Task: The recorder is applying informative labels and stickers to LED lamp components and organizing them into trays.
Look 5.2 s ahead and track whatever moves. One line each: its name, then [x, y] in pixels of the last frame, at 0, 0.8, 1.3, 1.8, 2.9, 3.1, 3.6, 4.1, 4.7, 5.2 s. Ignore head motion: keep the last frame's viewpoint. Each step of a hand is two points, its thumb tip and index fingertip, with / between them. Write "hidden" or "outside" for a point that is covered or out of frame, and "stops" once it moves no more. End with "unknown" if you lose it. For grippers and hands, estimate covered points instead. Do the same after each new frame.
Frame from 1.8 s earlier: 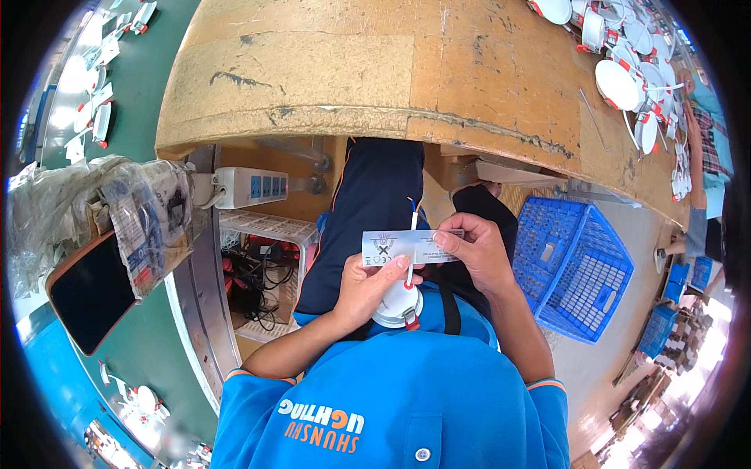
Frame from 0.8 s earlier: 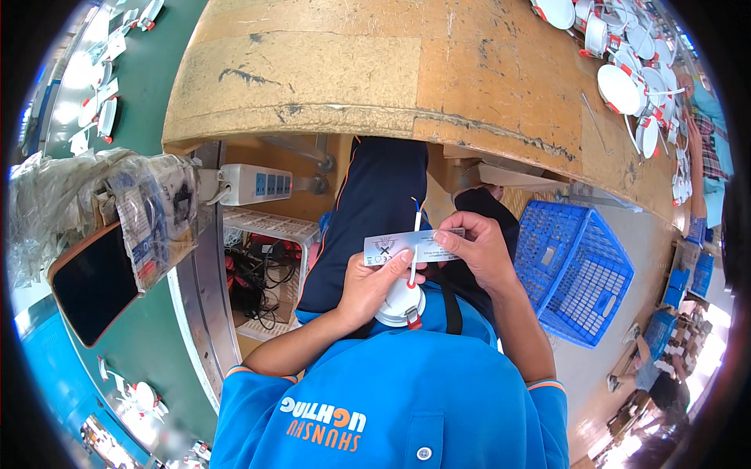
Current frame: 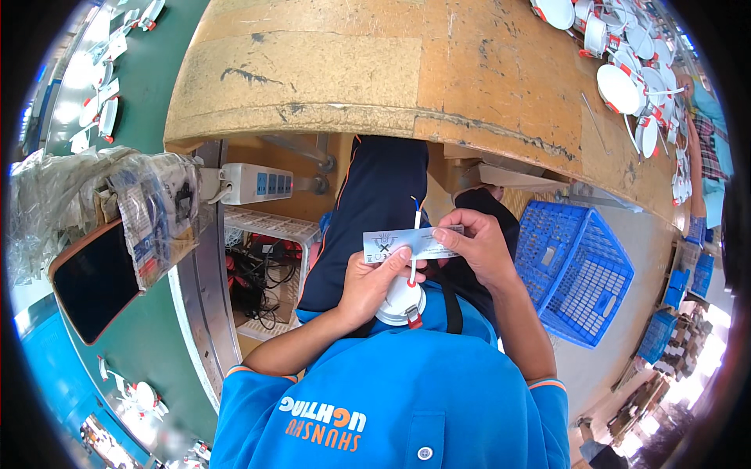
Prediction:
round white LED downlight with red clips: hidden [403, 303] [411, 303] [405, 304] [384, 295] [373, 295] [382, 304] [377, 301] [382, 294] [381, 294]
silver printed label: [411, 245] [403, 248] [407, 246] [408, 244] [377, 254] [360, 240] [371, 255] [372, 256] [370, 250] [370, 250]
right hand: [437, 232]/[435, 232] [431, 234]/[424, 226] [437, 268]/[442, 261] [417, 289]/[417, 280] [384, 282]/[393, 272] [382, 291]/[389, 278] [376, 315]/[399, 293] [394, 288]/[399, 282] [402, 262]/[403, 259] [401, 261]/[403, 259]

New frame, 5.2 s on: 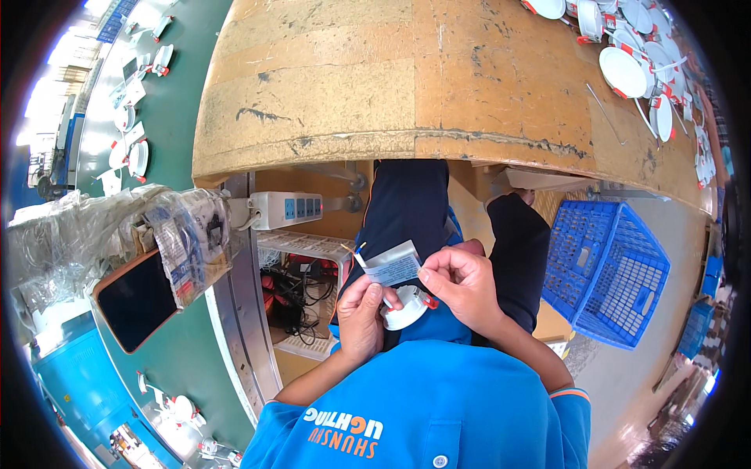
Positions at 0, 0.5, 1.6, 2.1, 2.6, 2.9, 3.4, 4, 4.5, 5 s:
silver printed label: [393, 266] [394, 267] [391, 266] [390, 266] [392, 265] [392, 264] [392, 266] [386, 266] [396, 269] [406, 258]
left hand: [375, 286]/[386, 271] [375, 284]/[387, 275] [370, 280]/[384, 268] [369, 278]/[384, 273] [371, 278]/[385, 273] [371, 278]/[385, 274] [370, 279]/[385, 278] [366, 280]/[380, 286] [375, 284]/[386, 282] [389, 288]/[394, 273]
right hand: [423, 275]/[425, 273] [424, 275]/[426, 275] [421, 282]/[426, 281] [420, 282]/[425, 281] [421, 281]/[427, 280] [421, 280]/[428, 280] [421, 278]/[428, 280] [442, 256]/[446, 256] [414, 255]/[414, 248] [414, 264]/[411, 250]

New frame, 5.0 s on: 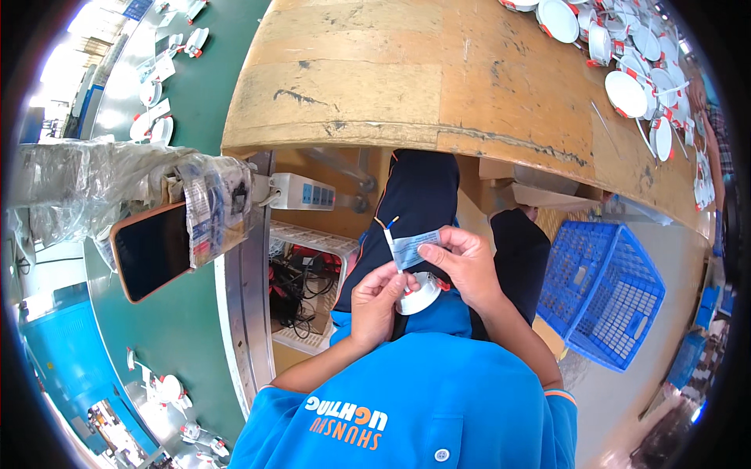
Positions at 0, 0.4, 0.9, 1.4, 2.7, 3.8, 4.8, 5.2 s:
round white LED downlight with red clips: [418, 293] [419, 262] [449, 304] [441, 306] [446, 301] [478, 280] [525, 256] [537, 244]
silver printed label: [415, 249] [422, 213] [435, 230] [423, 236] [433, 230] [494, 205] [581, 215] [589, 211]
left hand: [396, 276]/[402, 263] [405, 255]/[393, 248] [394, 245]/[393, 213] [439, 252]/[441, 237] [434, 228]/[438, 223] [434, 233]/[442, 218] [521, 260]/[519, 244] [534, 249]/[530, 230]
right hand: [423, 254]/[420, 242] [418, 272]/[424, 252] [464, 270]/[447, 281] [454, 276]/[437, 282] [461, 273]/[445, 280] [505, 255]/[484, 260] [622, 229]/[612, 218] [634, 248]/[630, 236]

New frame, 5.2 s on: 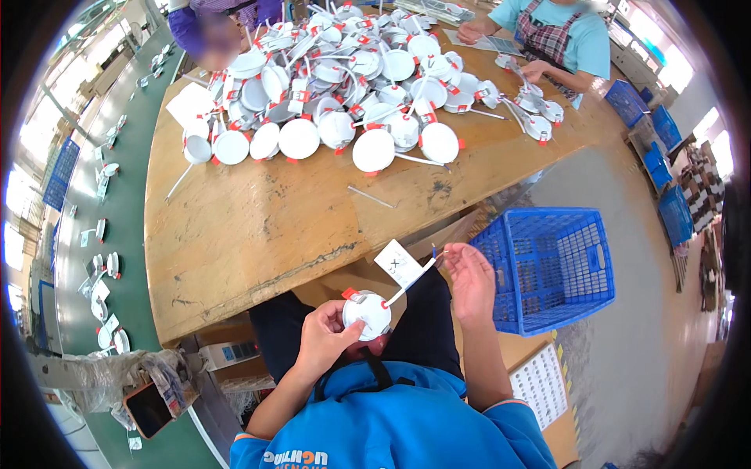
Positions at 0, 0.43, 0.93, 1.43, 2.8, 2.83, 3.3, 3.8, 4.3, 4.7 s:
round white LED downlight with red clips: [366, 315] [283, 278] hidden hidden hidden hidden hidden hidden hidden hidden
silver printed label: [398, 263] [286, 217] hidden hidden hidden hidden hidden hidden hidden hidden
bunch of labelled white downlights: [536, 113] [536, 113] [536, 113] [536, 113] [505, 125] [509, 125] [526, 117] [143, 270] hidden hidden
left hand: [361, 322]/[357, 309] [269, 291]/[267, 275] [131, 290]/[131, 283] [240, 297]/[233, 282] [238, 299]/[235, 298] [244, 293]/[241, 291] [259, 291]/[254, 282] [262, 293]/[253, 282] [249, 289]/[250, 273] [350, 251]/[356, 228]
right hand: [468, 251]/[457, 246] [454, 256]/[444, 253] [474, 234]/[470, 229] [550, 135]/[560, 123] [496, 121]/[495, 117] [509, 123]/[508, 117] [522, 94]/[509, 93] [141, 304]/[133, 283] [366, 345]/[360, 341] [463, 350]/[463, 349]

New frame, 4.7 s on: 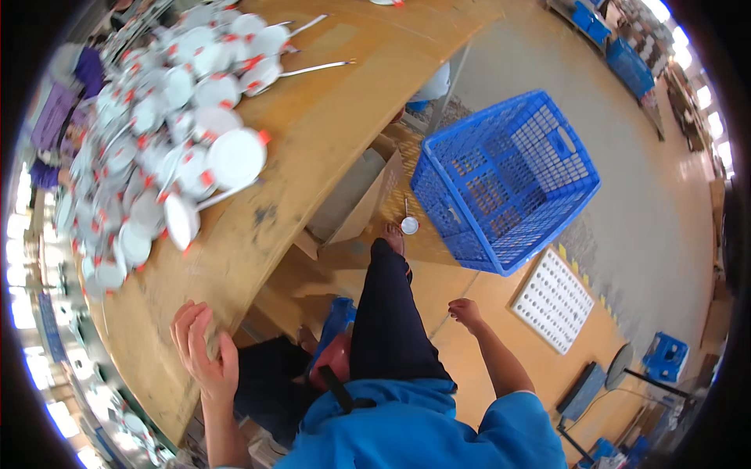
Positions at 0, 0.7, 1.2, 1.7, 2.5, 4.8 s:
round white LED downlight with red clips: [410, 224] [406, 236] [402, 244] [408, 234] [410, 224] hidden
right hand: [449, 309]/[449, 307] [399, 247]/[403, 241] [407, 253]/[407, 250] [407, 250]/[413, 247] [353, 222]/[358, 204] unknown

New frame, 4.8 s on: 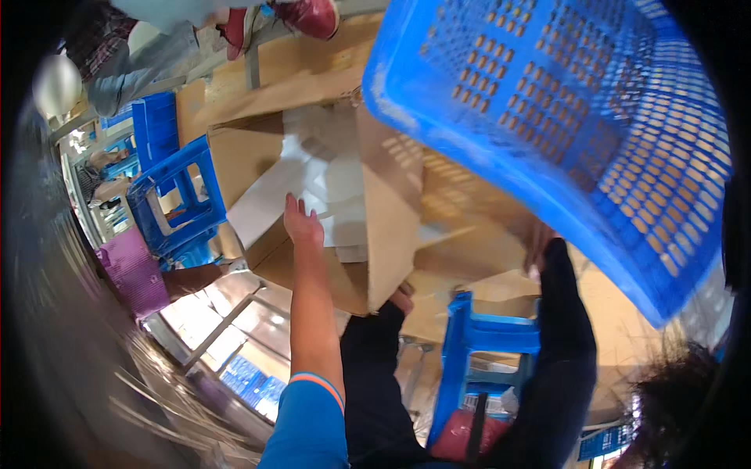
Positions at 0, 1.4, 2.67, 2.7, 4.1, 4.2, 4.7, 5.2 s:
creased white backing sheet: [268, 202] [394, 395] [248, 457] stops
white sheet with silver labels: hidden hidden outside outside [396, 444] [392, 441] [402, 463] [419, 440]
left hand: [291, 199]/[292, 195] [438, 405]/[427, 390] outside outside [388, 444]/[376, 440] [385, 442]/[373, 436] [394, 463]/[384, 458] [404, 438]/[401, 432]

